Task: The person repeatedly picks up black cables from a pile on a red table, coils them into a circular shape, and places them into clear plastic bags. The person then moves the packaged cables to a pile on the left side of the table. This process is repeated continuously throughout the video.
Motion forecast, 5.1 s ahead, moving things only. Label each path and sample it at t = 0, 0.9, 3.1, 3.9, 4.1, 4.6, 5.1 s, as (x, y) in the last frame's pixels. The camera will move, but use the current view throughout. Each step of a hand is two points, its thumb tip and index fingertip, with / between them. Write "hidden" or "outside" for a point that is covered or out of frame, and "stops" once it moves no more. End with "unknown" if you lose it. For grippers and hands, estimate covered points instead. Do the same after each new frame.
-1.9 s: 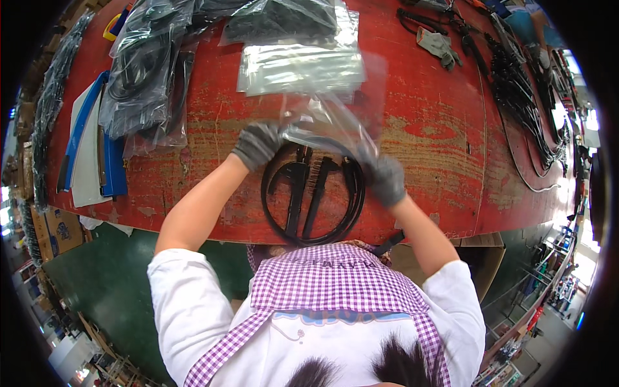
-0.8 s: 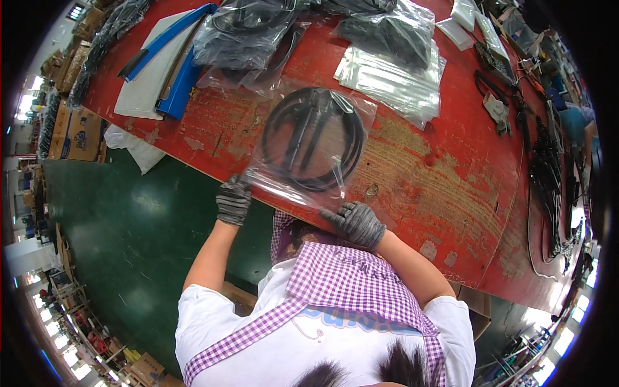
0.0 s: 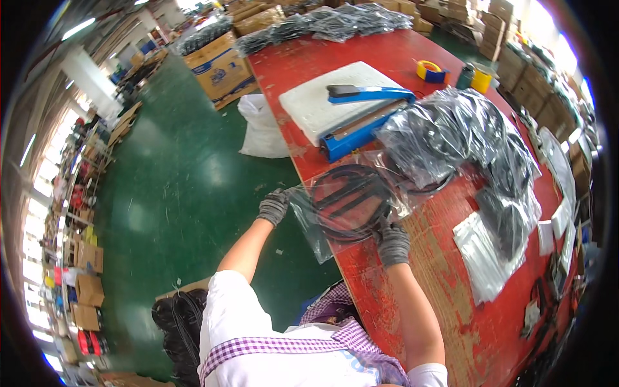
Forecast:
black cable with clamp handle: hidden outside (454, 327) (419, 306) (421, 307) (420, 314) (420, 320)
left hand: (286, 197)/(287, 193) (424, 327)/(431, 327) (472, 288)/(465, 283) (395, 353)/(399, 342) (418, 313)/(431, 293) (418, 303)/(437, 280) (405, 312)/(423, 289)
right hand: (376, 234)/(383, 220) (501, 373)/(504, 376) (440, 348)/(451, 351) (441, 332)/(459, 331) (438, 326)/(456, 319) (435, 326)/(448, 316) (525, 319)/(525, 318)

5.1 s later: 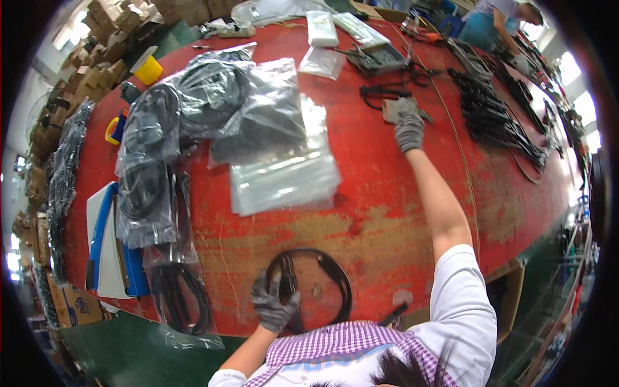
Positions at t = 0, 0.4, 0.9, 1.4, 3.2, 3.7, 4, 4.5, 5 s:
black cable with clamp handle: (309, 289) (300, 286) (304, 291) (302, 295) (307, 299) (307, 299) (307, 299) (307, 299) outside
black wire brush: hidden hidden (323, 179) (330, 185) (305, 317) (305, 317) (305, 317) (305, 317) hidden
clear plastic bag: hidden hidden hidden hidden (256, 213) (262, 221) (279, 232) (311, 284) outside
left hand: (297, 295)/(278, 272) (293, 294)/(275, 272) (296, 290)/(278, 269) (295, 288)/(276, 269) (278, 212)/(282, 213) (266, 222)/(257, 215) (256, 227)/(255, 217) (271, 288)/(283, 271) (242, 374)/(244, 369)
right hand: (397, 122)/(395, 120) (387, 101)/(389, 90) (372, 192)/(375, 192) (316, 186)/(329, 175) (283, 196)/(292, 193) (286, 205)/(293, 199) (318, 218)/(314, 205) (357, 303)/(343, 289) (367, 341)/(352, 345)

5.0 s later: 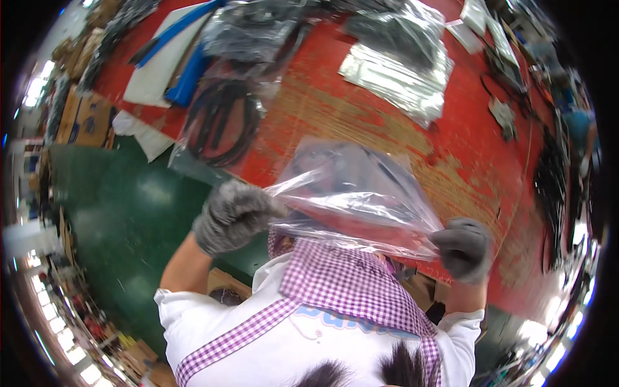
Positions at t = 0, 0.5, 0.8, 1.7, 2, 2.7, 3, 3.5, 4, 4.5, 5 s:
black cable with clamp handle: (350, 189) (182, 125) (215, 119) (316, 119) (316, 119) (316, 119) hidden hidden hidden hidden hidden
clear plastic bag: (353, 198) (181, 128) (210, 125) (320, 117) (320, 117) (320, 117) hidden hidden hidden hidden hidden
left hand: (270, 211)/(282, 204) (129, 115)/(123, 108) (177, 161)/(175, 161) (365, 209)/(377, 210) (369, 221)/(383, 222) (375, 224)/(386, 223) (373, 224)/(383, 223) (370, 222)/(381, 223) (369, 225)/(379, 224) (369, 220)/(378, 224) (373, 227)/(380, 225)
right hand: (430, 246)/(423, 236) (265, 143)/(243, 124) (249, 186)/(238, 180) (413, 248)/(426, 241) (424, 247)/(441, 246) (426, 245)/(438, 244) (425, 245)/(435, 242) stops

